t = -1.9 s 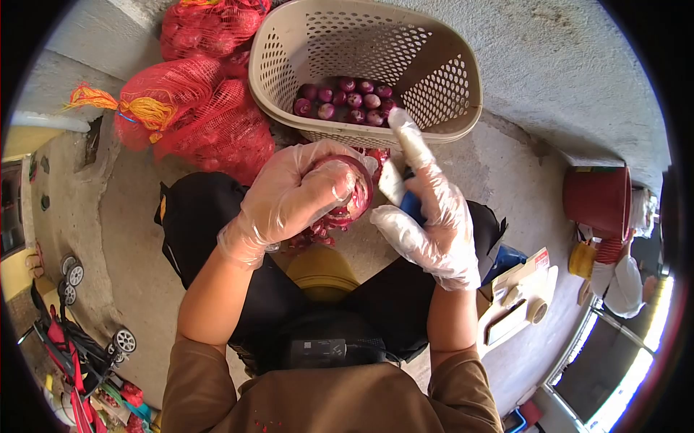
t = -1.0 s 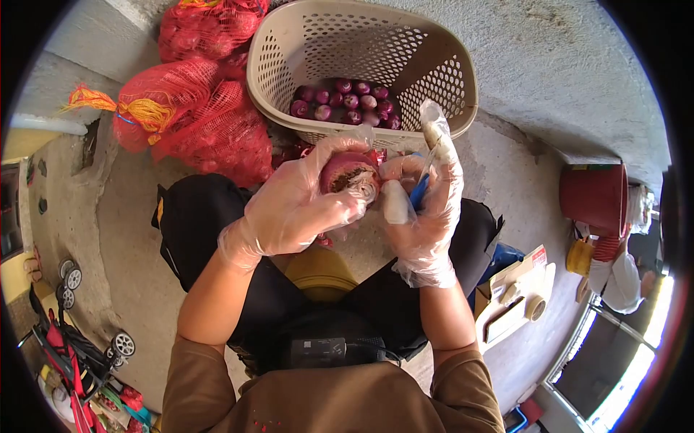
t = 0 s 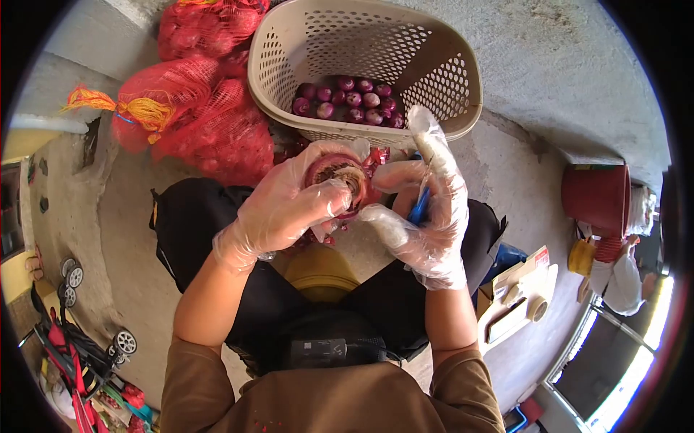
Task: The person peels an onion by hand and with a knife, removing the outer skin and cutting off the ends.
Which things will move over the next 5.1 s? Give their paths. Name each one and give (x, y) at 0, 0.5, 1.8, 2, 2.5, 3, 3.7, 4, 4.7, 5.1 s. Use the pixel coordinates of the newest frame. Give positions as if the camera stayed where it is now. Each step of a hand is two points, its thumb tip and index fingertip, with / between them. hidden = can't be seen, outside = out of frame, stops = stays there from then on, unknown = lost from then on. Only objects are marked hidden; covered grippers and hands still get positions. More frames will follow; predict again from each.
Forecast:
small blue-handled knife: (421, 198) (438, 197) (413, 190) (413, 186) (390, 202) (382, 193) (383, 205) (389, 192) (385, 211) (393, 208)
left hand: (345, 193)/(355, 160) (347, 197)/(356, 168) (341, 167)/(351, 150) (339, 159)/(349, 150) (339, 160)/(351, 149) (327, 160)/(348, 147) (331, 174)/(351, 146) (331, 175)/(352, 158) (335, 185)/(361, 165) (337, 190)/(364, 165)
right hand: (367, 217)/(409, 133) (392, 199)/(424, 136) (383, 209)/(398, 128) (373, 213)/(398, 126) (372, 230)/(383, 138) (373, 215)/(372, 140) (372, 232)/(371, 142) (379, 213)/(374, 143) (379, 235)/(374, 148) (382, 231)/(376, 145)

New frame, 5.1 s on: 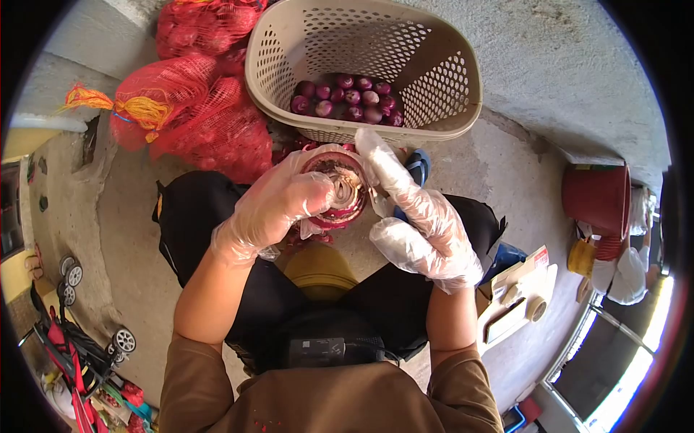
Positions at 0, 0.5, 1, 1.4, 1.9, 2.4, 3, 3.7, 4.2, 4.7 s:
large red onion: (336, 188) (331, 186) (333, 191) (331, 186) (327, 188) (326, 201) (335, 210) (328, 191) (325, 185) (334, 156)
small blue-handled knife: (388, 208) (370, 209) (399, 198) (386, 209) (379, 216) (368, 221) (380, 210) (384, 217) (379, 210) (387, 209)
left hand: (331, 190)/(360, 164) (324, 188)/(344, 152) (323, 194)/(348, 162) (338, 208)/(359, 164) (335, 201)/(360, 172) (331, 208)/(361, 194) (335, 220)/(364, 200) (344, 216)/(355, 182) (336, 207)/(348, 174) (304, 139)/(338, 103)
right hand: (378, 232)/(371, 144) (369, 242)/(352, 169) (382, 226)/(377, 146) (379, 232)/(373, 146) (373, 236)/(362, 157) (367, 242)/(348, 185) (377, 239)/(356, 173) (379, 231)/(380, 144) (374, 230)/(374, 146) (372, 226)/(391, 131)

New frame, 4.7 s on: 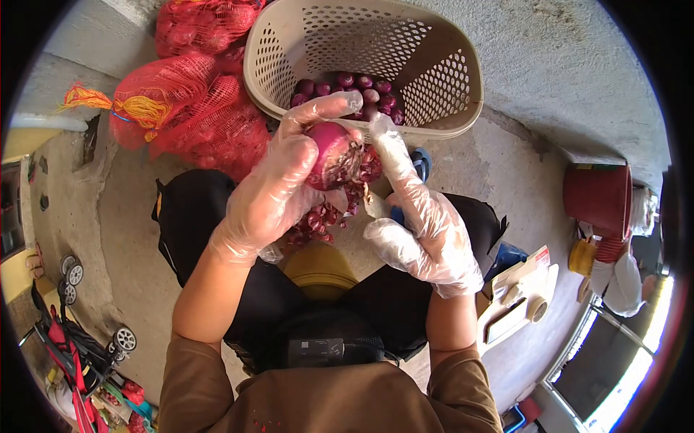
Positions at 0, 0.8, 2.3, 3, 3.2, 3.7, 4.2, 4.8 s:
large red onion: (331, 155) (331, 166) (325, 157) (319, 158) (320, 159) (328, 166) (330, 169) (332, 157)
small blue-handled knife: (385, 209) (377, 204) (353, 178) (372, 175) (373, 195) (364, 193) (362, 183) (409, 168)
left hand: (299, 137)/(336, 101) (319, 161)/(345, 133) (309, 131)/(332, 117) (300, 127)/(333, 125) (298, 122)/(336, 125) (314, 135)/(345, 126) (307, 135)/(355, 135) (321, 143)/(337, 117)
right hand: (369, 226)/(389, 129) (367, 227)/(368, 138) (351, 197)/(356, 135) (364, 201)/(362, 132) (361, 213)/(367, 130) (360, 215)/(355, 140) (363, 208)/(349, 140) (405, 190)/(396, 117)

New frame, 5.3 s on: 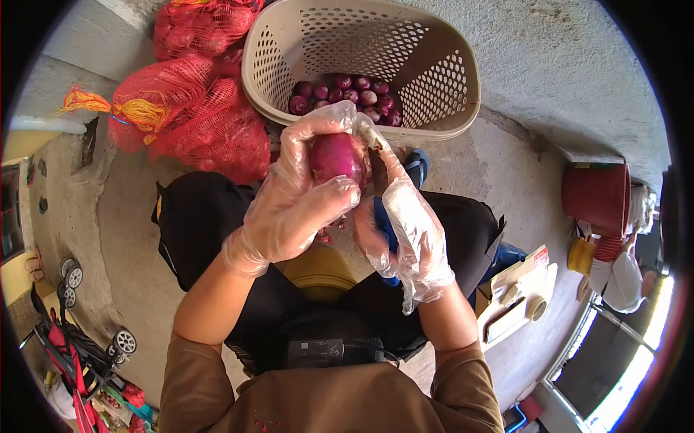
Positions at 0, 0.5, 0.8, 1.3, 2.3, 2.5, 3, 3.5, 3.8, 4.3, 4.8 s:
large red onion: (339, 163) (340, 170) (337, 166) (342, 164) (335, 162) (338, 162) (338, 161) (328, 153) (332, 161) (340, 167) (335, 167)
small blue-handled knife: (381, 211) (377, 211) (372, 195) (367, 187) (357, 193) (358, 194) (362, 194) (380, 193) (377, 192) (390, 168) (379, 196)
left hand: (346, 187)/(337, 117) (352, 199)/(343, 122) (348, 191)/(339, 120) (337, 162)/(337, 119) (296, 135)/(340, 120) (308, 137)/(343, 120) (329, 160)/(342, 122) (329, 160)/(331, 111) (340, 166)/(344, 119) (342, 182)/(353, 127) (337, 182)/(353, 127)
right hand: (408, 198)/(371, 139) (399, 192)/(370, 136) (390, 188)/(365, 137) (371, 188)/(361, 135) (355, 211)/(363, 129) (355, 212)/(369, 126) (360, 219)/(373, 130) (371, 216)/(391, 123) (366, 210)/(371, 132) (389, 194)/(386, 127) (371, 220)/(373, 140)

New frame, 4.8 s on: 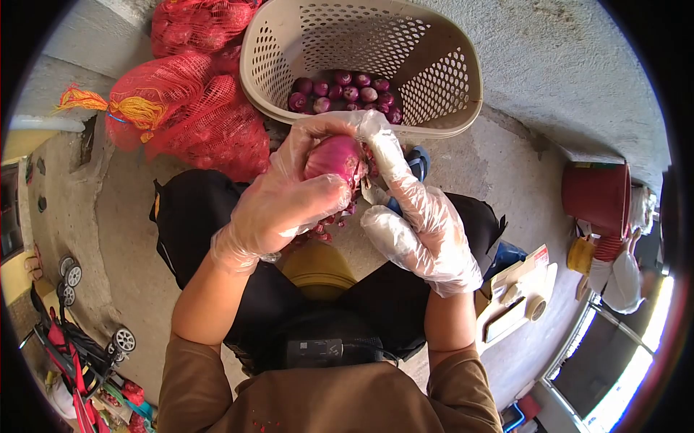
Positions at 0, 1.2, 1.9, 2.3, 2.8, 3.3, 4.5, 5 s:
small blue-handled knife: (381, 197) (400, 165) (392, 200) (375, 189) (390, 162) (371, 191) (367, 187) (385, 165)
left hand: (337, 183)/(354, 125) (333, 206)/(361, 129) (320, 214)/(342, 143) (335, 203)/(353, 149) (334, 204)/(340, 112) (334, 200)/(339, 114) (335, 201)/(336, 116) (326, 214)/(337, 117)
right hand: (372, 221)/(374, 138) (403, 181)/(397, 116) (385, 228)/(394, 123) (376, 217)/(373, 142) (392, 190)/(388, 123) (368, 215)/(368, 135) (369, 211)/(361, 138) (390, 189)/(382, 126)

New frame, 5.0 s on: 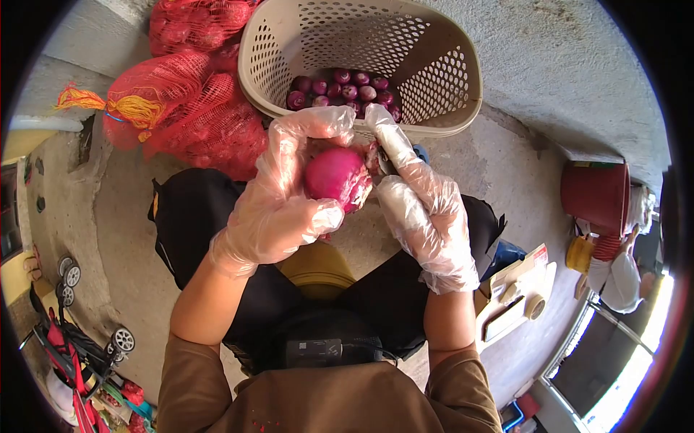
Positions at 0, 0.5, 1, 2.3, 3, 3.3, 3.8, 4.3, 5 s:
large red onion: (337, 179) (313, 144) (299, 136) (335, 158) (328, 175) (322, 179) (328, 176) (325, 182) (324, 181)
small blue-handled knife: (385, 165) (386, 176) (389, 211) (366, 200) (368, 208) stops
left hand: (325, 213)/(336, 115) (282, 132)/(309, 89) (250, 102)/(302, 87) (320, 135)/(338, 115) (296, 125)/(344, 139) (296, 173)/(334, 129) (309, 169)/(340, 138) (298, 139)/(349, 151) (309, 175)/(332, 148)
right hand: (389, 188)/(382, 125) (389, 201)/(377, 137) (363, 228)/(372, 147) (369, 221)/(373, 131) (375, 226)/(368, 146) (379, 230)/(366, 156) (373, 226)/(363, 147) (382, 232)/(364, 160) (376, 228)/(359, 160)

